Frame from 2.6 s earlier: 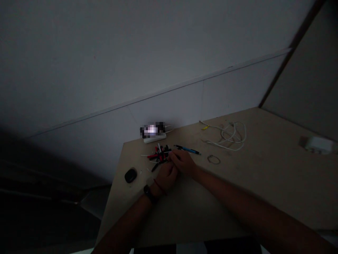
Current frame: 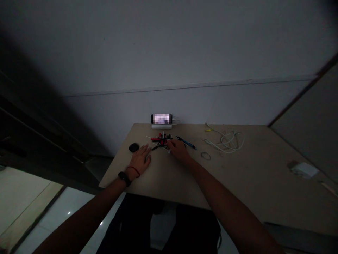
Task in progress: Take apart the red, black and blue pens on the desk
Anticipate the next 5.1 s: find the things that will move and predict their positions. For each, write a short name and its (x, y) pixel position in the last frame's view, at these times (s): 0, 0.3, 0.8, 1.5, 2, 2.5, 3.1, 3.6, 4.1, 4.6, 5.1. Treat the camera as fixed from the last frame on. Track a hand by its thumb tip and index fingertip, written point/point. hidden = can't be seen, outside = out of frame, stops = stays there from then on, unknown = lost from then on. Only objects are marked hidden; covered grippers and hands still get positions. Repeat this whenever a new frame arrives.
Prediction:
left hand: (150, 157)/(152, 148) (149, 158)/(151, 150) (146, 158)/(150, 152) (146, 156)/(150, 155) (148, 157)/(150, 158) (153, 161)/(152, 162) (163, 158)/(165, 159) (170, 157)/(169, 158) (169, 148)/(169, 150) (164, 142)/(165, 144) (163, 144)/(164, 139)

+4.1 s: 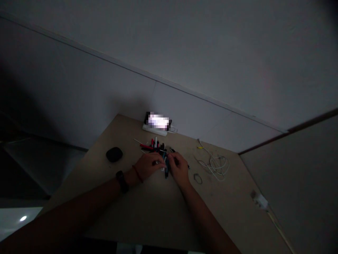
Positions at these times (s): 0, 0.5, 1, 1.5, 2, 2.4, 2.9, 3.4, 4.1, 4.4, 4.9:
red pen section with dark end: (145, 147) (145, 147) (145, 147) (145, 147) (145, 144) (145, 142) (140, 137) stops
left hand: (166, 166)/(164, 167) (161, 157)/(162, 159) (158, 158)/(159, 151) (152, 155)/(152, 147) (152, 156)/(158, 155) (153, 158)/(156, 157) stops
right hand: (169, 156)/(166, 159) (163, 161)/(160, 157) (167, 157)/(167, 158) (167, 156)/(168, 158) (165, 158)/(166, 158) (165, 158)/(166, 159) (160, 162)/(161, 162) (159, 163)/(159, 163) stops

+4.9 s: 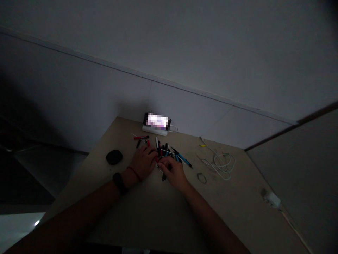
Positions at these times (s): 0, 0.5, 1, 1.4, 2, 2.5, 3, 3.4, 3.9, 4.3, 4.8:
left hand: (154, 160)/(158, 157) (153, 161)/(156, 158) (153, 160)/(156, 158) (154, 161)/(157, 157) (153, 159)/(156, 158) (154, 160)/(157, 159) (155, 161)/(157, 160) (157, 159)/(160, 160) (162, 157)/(164, 156) (164, 160)/(165, 160) (164, 160)/(167, 161)
right hand: (159, 164)/(159, 165) (159, 164)/(159, 165) (159, 165)/(158, 165) (159, 164)/(159, 165) (159, 165)/(158, 166) (157, 167)/(156, 166) (157, 167)/(156, 167) (161, 164)/(160, 165) (171, 156)/(169, 155) (170, 158)/(168, 157) (169, 158)/(166, 157)

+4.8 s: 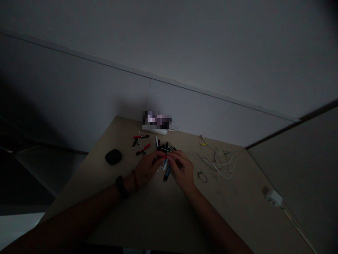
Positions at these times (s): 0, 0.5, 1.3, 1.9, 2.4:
red pen barrel: (164, 156) (165, 157) (142, 139) (147, 142) (150, 143)
thin white pen refill: (155, 169) (155, 169) (155, 169) (157, 166) (160, 160)
left hand: (164, 159)/(167, 160) (164, 159)/(167, 161) (144, 139)/(145, 140) (150, 144)/(151, 145) (152, 146)/(154, 146)
right hand: (169, 158)/(166, 156) (169, 158)/(165, 156) (160, 165)/(161, 164) (166, 168)/(164, 169) (169, 162)/(166, 163)

